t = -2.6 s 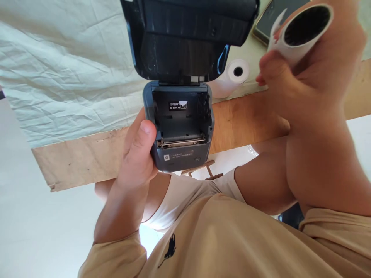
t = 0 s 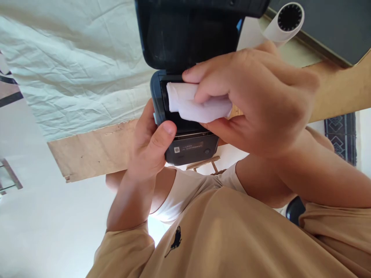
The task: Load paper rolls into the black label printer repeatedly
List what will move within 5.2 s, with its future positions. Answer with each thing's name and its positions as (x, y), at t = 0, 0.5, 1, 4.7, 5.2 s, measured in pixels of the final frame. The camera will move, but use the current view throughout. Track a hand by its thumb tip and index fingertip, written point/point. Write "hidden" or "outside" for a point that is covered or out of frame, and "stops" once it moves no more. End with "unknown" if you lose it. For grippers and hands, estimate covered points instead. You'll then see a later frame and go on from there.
white paper roll with small core: (197, 102) (189, 120) hidden (319, 71) (241, 86)
left hand: (154, 118)/(165, 82) (173, 147)/(161, 82) (189, 149)/(168, 79) (145, 114)/(187, 100) (146, 86)/(183, 74)
right hand: (182, 91)/(183, 99) (208, 157)/(200, 133) unknown

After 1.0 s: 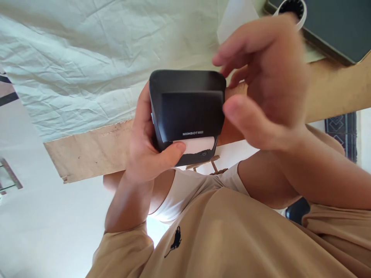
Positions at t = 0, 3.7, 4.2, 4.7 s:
left hand: (186, 151)/(164, 77) (140, 114)/(185, 99) (138, 85)/(180, 72) (164, 110)/(188, 97)

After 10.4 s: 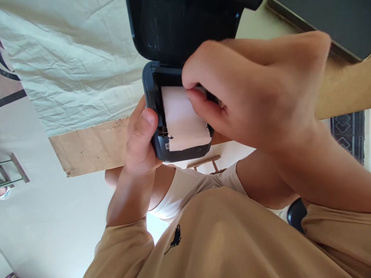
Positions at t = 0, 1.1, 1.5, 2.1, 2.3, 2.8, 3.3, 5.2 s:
white paper roll with small core: hidden (230, 86) (230, 86) (230, 86) (230, 85) (232, 91) (232, 91) (185, 120)
white paper roll with wide black core: (184, 110) (253, 58) (286, 34) (274, 29) stops
left hand: (132, 75)/(174, 62) (138, 105)/(189, 99) (95, 58)/(179, 38) unknown

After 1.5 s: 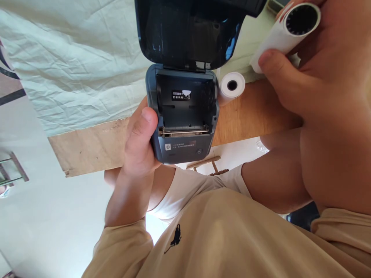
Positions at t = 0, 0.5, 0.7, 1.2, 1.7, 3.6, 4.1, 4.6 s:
black label printer: (183, 113) (182, 112) (182, 113) (182, 113) (182, 113) (173, 116) (185, 113) (180, 118)
white paper roll with small core: (231, 87) (231, 87) (231, 87) (233, 92) (232, 93) (184, 121) hidden hidden
white paper roll with wide black core: (287, 36) (275, 31) stops
right hand: (254, 63)/(263, 30) (232, 110)/(234, 76) (216, 112)/(216, 77) (224, 105)/(219, 86) (227, 110)/(216, 91) (188, 154)/(191, 137) unknown

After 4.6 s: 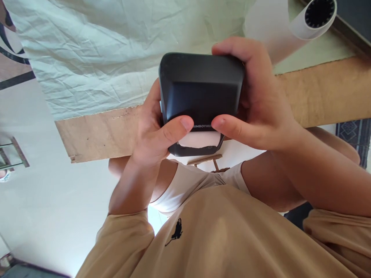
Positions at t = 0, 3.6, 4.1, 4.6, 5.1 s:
black label printer: (200, 104) (197, 98) stops
white paper roll with small core: hidden hidden (255, 84) (245, 83) (245, 83)
left hand: (192, 120)/(192, 78) (150, 90)/(195, 82) (152, 89)/(197, 75) (150, 88)/(195, 73) (139, 85)/(193, 78)

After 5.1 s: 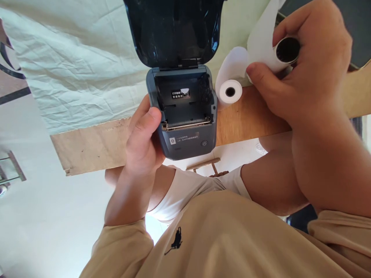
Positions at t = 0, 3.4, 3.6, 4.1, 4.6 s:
left hand: (127, 103)/(177, 93) (177, 131)/(177, 100) (181, 132)/(178, 103) (162, 121)/(174, 92) (162, 83)/(162, 56)
right hand: (244, 79)/(256, 50) (244, 84)/(231, 64) (208, 138)/(215, 103) (204, 121)/(205, 96) (210, 131)/(190, 121)

